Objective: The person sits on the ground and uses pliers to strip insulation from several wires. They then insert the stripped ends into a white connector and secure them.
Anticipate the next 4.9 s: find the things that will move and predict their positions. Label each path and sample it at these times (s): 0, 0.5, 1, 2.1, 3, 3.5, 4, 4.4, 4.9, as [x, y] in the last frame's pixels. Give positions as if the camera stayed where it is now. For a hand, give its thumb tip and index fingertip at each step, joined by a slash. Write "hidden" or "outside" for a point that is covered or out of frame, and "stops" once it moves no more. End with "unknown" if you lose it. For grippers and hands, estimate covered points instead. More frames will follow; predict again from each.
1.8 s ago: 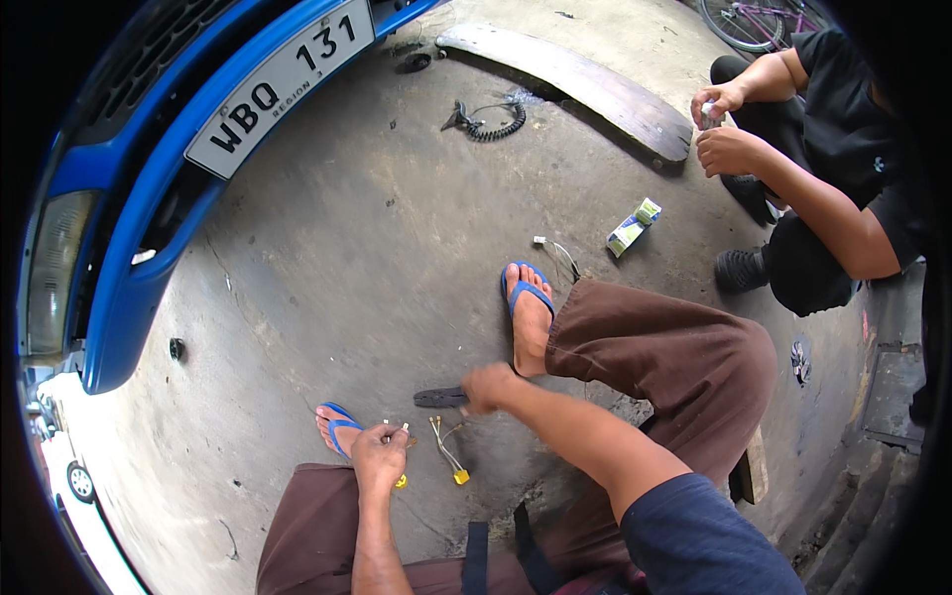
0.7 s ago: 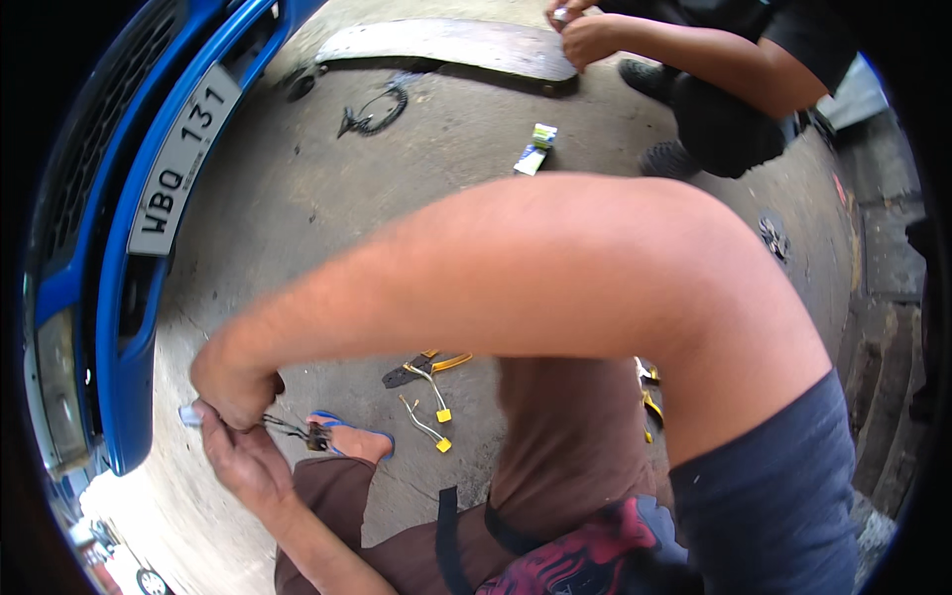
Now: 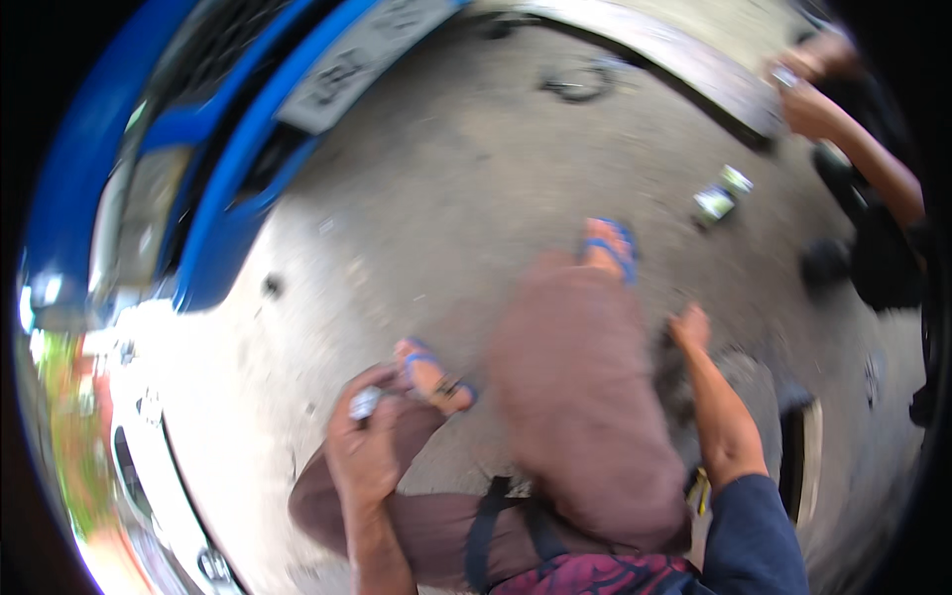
old wire harness with white connector and burnt socket: [390, 399] [356, 413] [322, 414] [325, 384] [347, 419] [272, 446] [339, 435] [352, 395] [290, 447]
left hand: [385, 387]/[378, 365] [349, 388]/[357, 360] [326, 399]/[324, 370] [334, 370]/[337, 356] [334, 384]/[355, 346] [287, 438]/[297, 382] [295, 461]/[298, 408] [273, 435]/[281, 396] [229, 465]/[216, 430]
right hand: [672, 315]/[689, 307] [685, 296]/[690, 285] [679, 249]/[677, 243] [375, 389]/[392, 371] [395, 301]/[418, 319] [445, 356]/[448, 339] [443, 422]/[423, 385] [506, 336]/[517, 320] [556, 363]/[573, 354]

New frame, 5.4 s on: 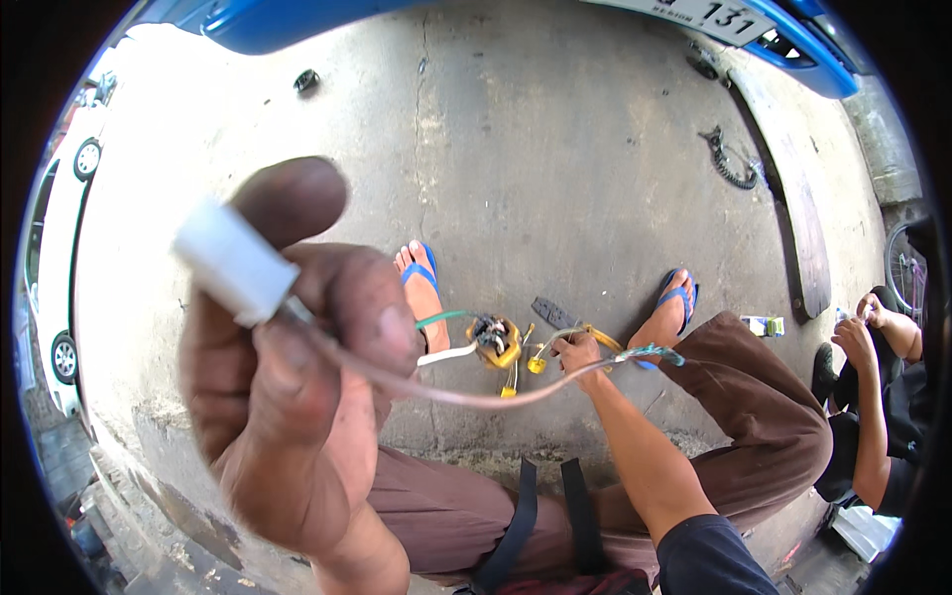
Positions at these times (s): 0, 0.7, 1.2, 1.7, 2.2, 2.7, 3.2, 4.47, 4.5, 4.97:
old wire harness with white connector and burnt socket: [357, 335] [262, 506] [308, 483] [294, 477] [316, 466] [334, 423] [244, 506] [660, 441] [660, 443] [657, 456]
yellow socket with three wires: [547, 348] hidden hidden hidden outside [370, 584] [365, 536] stops
thin metal pin: hidden [482, 433] [498, 412] [506, 407] [505, 426] [485, 457] [542, 410] [711, 454] [709, 455] [688, 468]
left hand: [315, 350]/[293, 163] [147, 451]/[181, 307] [233, 427]/[277, 309] [230, 416]/[249, 320] [242, 404]/[308, 292] [255, 354]/[315, 260] [134, 452]/[185, 320] [672, 457]/[667, 411] [672, 458]/[669, 412] [668, 466]/[668, 425]
right hand: [554, 340]/[554, 344] [451, 476]/[446, 471] [448, 454]/[446, 453] [446, 461]/[450, 459] [442, 475]/[453, 476] [432, 494]/[456, 484] [529, 433]/[523, 432] [719, 475]/[726, 450] [716, 477]/[724, 451] [703, 485]/[716, 461]

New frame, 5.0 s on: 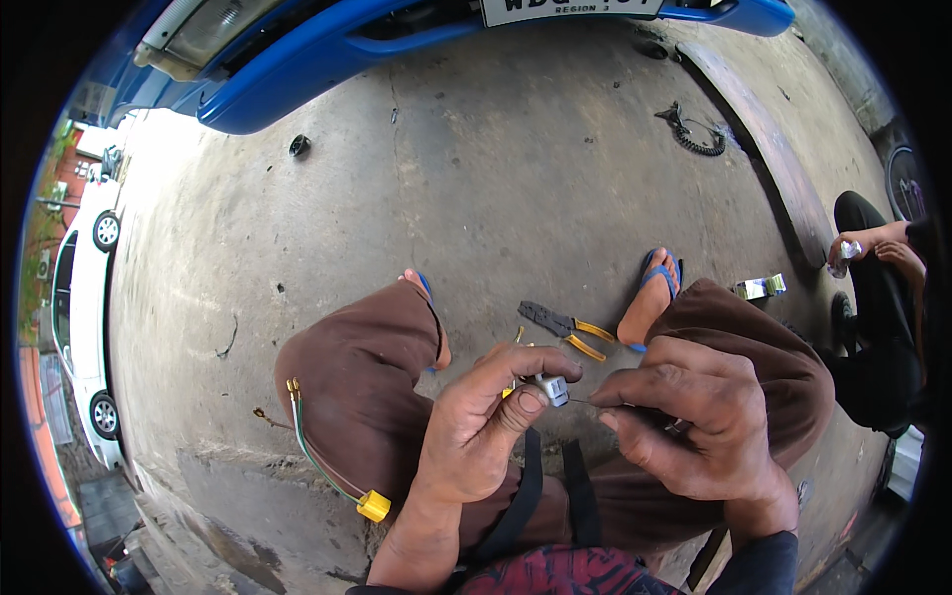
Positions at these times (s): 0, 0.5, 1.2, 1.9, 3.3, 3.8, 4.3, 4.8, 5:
old wire harness with white connector and burnt socket: [549, 391] [555, 396] [548, 402] [483, 358] [567, 351] [536, 342] [239, 565] [330, 499] [320, 500]
yellow socket with three wires: [317, 458] [317, 458] [317, 458] [317, 458] [317, 458] [317, 458] [317, 458] [330, 452] [336, 493]
thin metal pin: [582, 400] [579, 400] hidden hidden [589, 397] [643, 340] [480, 427] [368, 498] [360, 517]
left hand: [549, 395]/[568, 366] [562, 399]/[562, 374] [555, 407]/[556, 392] [509, 351]/[512, 346] [550, 333]/[571, 323] [530, 338]/[552, 331] [207, 539]/[243, 518] [330, 464]/[327, 447] [327, 479]/[325, 468]
right hand: [615, 422]/[607, 388] [606, 415]/[601, 398] [589, 415]/[587, 400] [731, 267]/[728, 244] [593, 378]/[591, 374] [642, 344]/[642, 345] [471, 430]/[462, 411] [365, 493]/[359, 472] [364, 513]/[345, 482]

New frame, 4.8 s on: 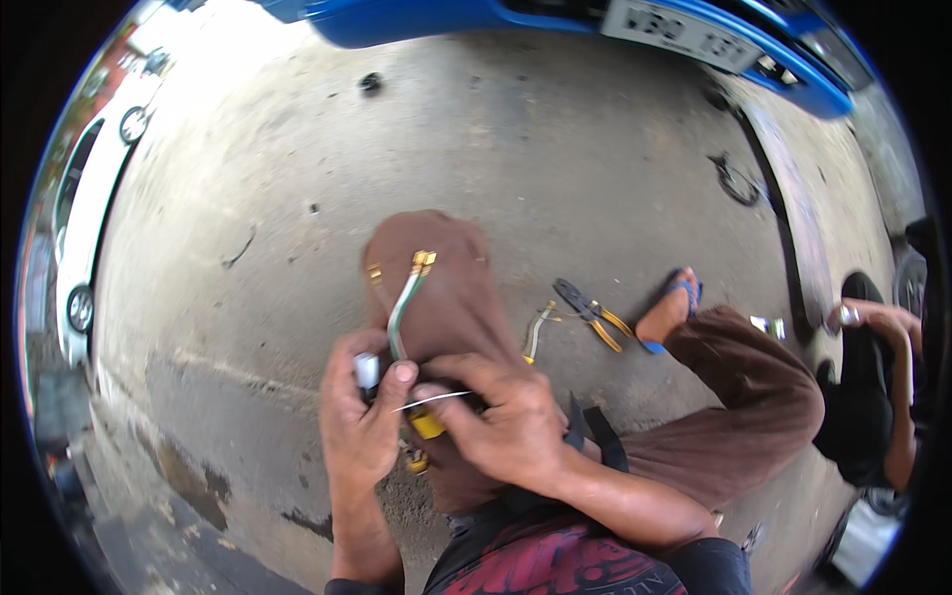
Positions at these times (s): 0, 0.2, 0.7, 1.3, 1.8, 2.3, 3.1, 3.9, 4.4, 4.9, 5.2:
old wire harness with white connector and burnt socket: [376, 399] [369, 396] [462, 399] [435, 400] [420, 396] [400, 370] [400, 346] [401, 340] [391, 337] [392, 328] [391, 325]
yellow socket with three wires: [399, 342] [397, 387] [458, 322] [433, 323] [418, 301] [441, 331] [460, 336] [471, 340] [460, 335] [458, 328] [456, 325]
thin metal pin: [431, 400] [421, 418] [533, 317] [456, 226] [445, 214] [452, 251] [467, 269] [492, 221] [493, 228] [484, 236] [476, 251]
left hand: [396, 355]/[388, 341] [390, 370]/[382, 361] [448, 323]/[436, 341] [434, 321]/[420, 333] [397, 301]/[396, 319] [311, 301]/[351, 307] [311, 290]/[370, 284] [340, 261]/[386, 261] [303, 267]/[366, 239] [305, 270]/[368, 245] [307, 279]/[364, 246]
right hand: [429, 394]/[429, 369] [424, 415]/[417, 372] [525, 317]/[527, 297] [481, 225]/[478, 207] [444, 222]/[451, 208] [441, 259]/[441, 257] [460, 276]/[459, 265] [482, 236]/[482, 230] [486, 239]/[488, 223] [480, 247]/[481, 231] [470, 259]/[475, 229]

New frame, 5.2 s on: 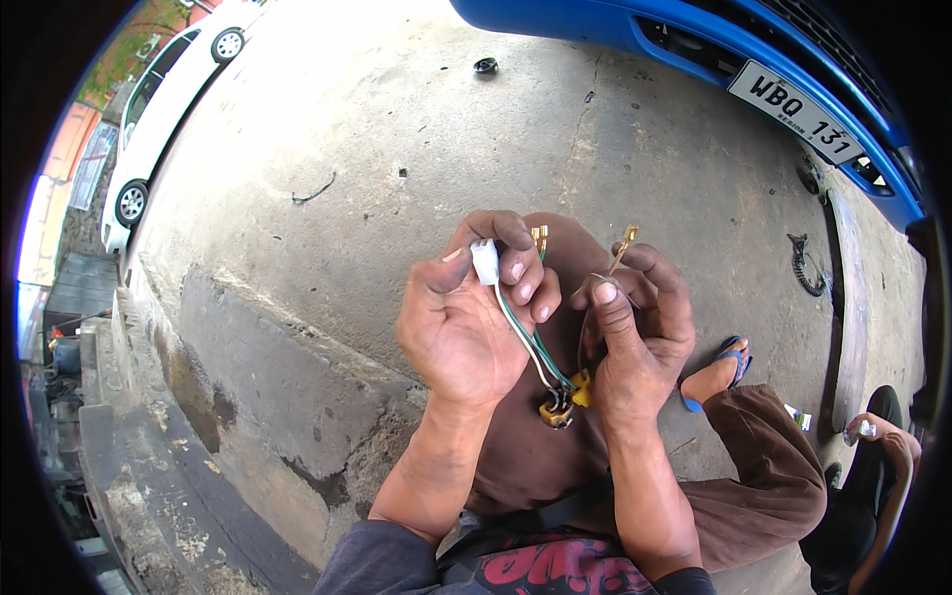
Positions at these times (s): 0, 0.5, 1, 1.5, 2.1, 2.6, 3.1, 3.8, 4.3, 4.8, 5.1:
old wire harness with white connector and burnt socket: [515, 327] [528, 329] [534, 327] [543, 326] [522, 306] [520, 303] [530, 307] [564, 391] [599, 408] [636, 424] [635, 421]
yellow socket with three wires: [565, 342] [573, 332] [578, 323] [588, 319] [550, 302] [545, 302] [557, 289] [605, 389] [627, 403] [633, 317] [636, 325]
thin metal pin: [605, 278] [601, 303] [568, 308] [569, 300] [532, 327] [527, 328] [548, 315] [673, 322] [658, 415] [680, 461] [669, 446]
left hand: [438, 252]/[510, 240] [475, 241]/[506, 224] [475, 231]/[510, 215] [500, 248]/[521, 216] [500, 232]/[523, 236] [499, 254]/[524, 248] [513, 275]/[528, 253] [536, 371]/[577, 318] [601, 447]/[621, 372] [650, 427]/[612, 411] [647, 407]/[627, 406]
right hand: [599, 285]/[609, 257] [586, 302]/[592, 280] [561, 309]/[572, 290] [569, 309]/[580, 291] [555, 329]/[558, 307] [541, 337]/[557, 307] [548, 323]/[563, 303] [672, 338]/[667, 308] [690, 438]/[709, 405] [693, 479]/[726, 462] [676, 473]/[712, 448]

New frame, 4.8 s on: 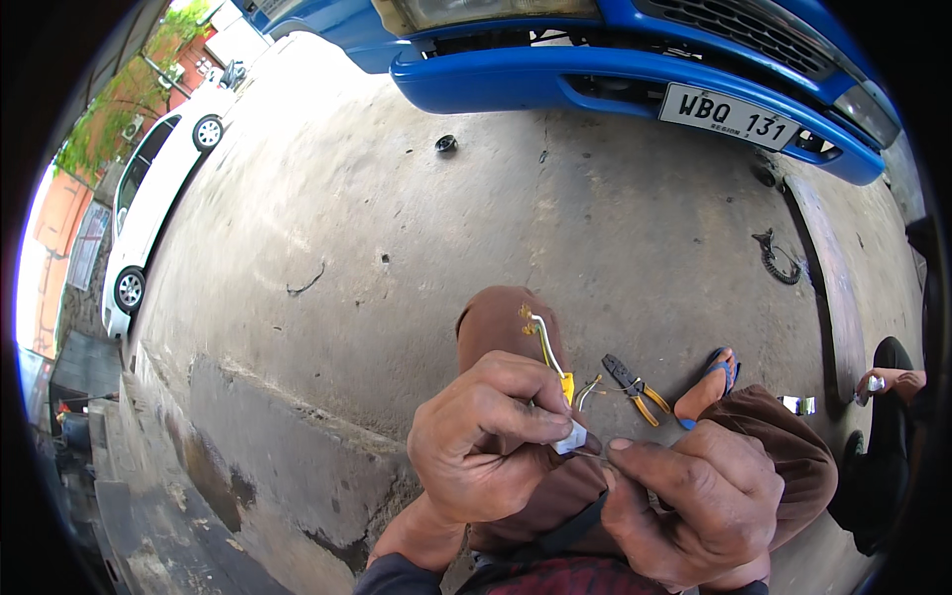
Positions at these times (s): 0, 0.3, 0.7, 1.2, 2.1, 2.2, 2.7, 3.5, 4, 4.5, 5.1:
old wire harness with white connector and burnt socket: [570, 437] [569, 435] [575, 430] [579, 428] [601, 414] [602, 412] [615, 411] [550, 388] [539, 377] [560, 366] [505, 377]
yellow socket with three wires: [550, 357] [555, 363] [560, 358] [561, 355] [562, 341] [563, 341] [578, 348] [587, 404] [574, 393] [583, 396] [550, 396]
thin metal pin: [595, 455] [594, 449] [600, 438] [603, 431] hidden hidden hidden [581, 375] [581, 338] [559, 344] [529, 352]
left hand: [588, 439]/[543, 429] [582, 424]/[553, 423] [595, 429]/[555, 425] [585, 416]/[567, 416] [573, 415]/[604, 382] [572, 417]/[606, 383] [581, 412]/[615, 382] [539, 320]/[559, 322] [541, 348]/[541, 343] [511, 353]/[512, 355] [469, 341]/[457, 306]
right hand: [621, 471]/[625, 448] [614, 471]/[626, 442] [613, 468]/[624, 436] [615, 465]/[624, 436] [635, 440]/[640, 414] [634, 440]/[639, 415] [652, 447]/[660, 424] [564, 370]/[557, 321] [561, 334]/[552, 313] [593, 309]/[584, 284] [500, 356]/[491, 316]

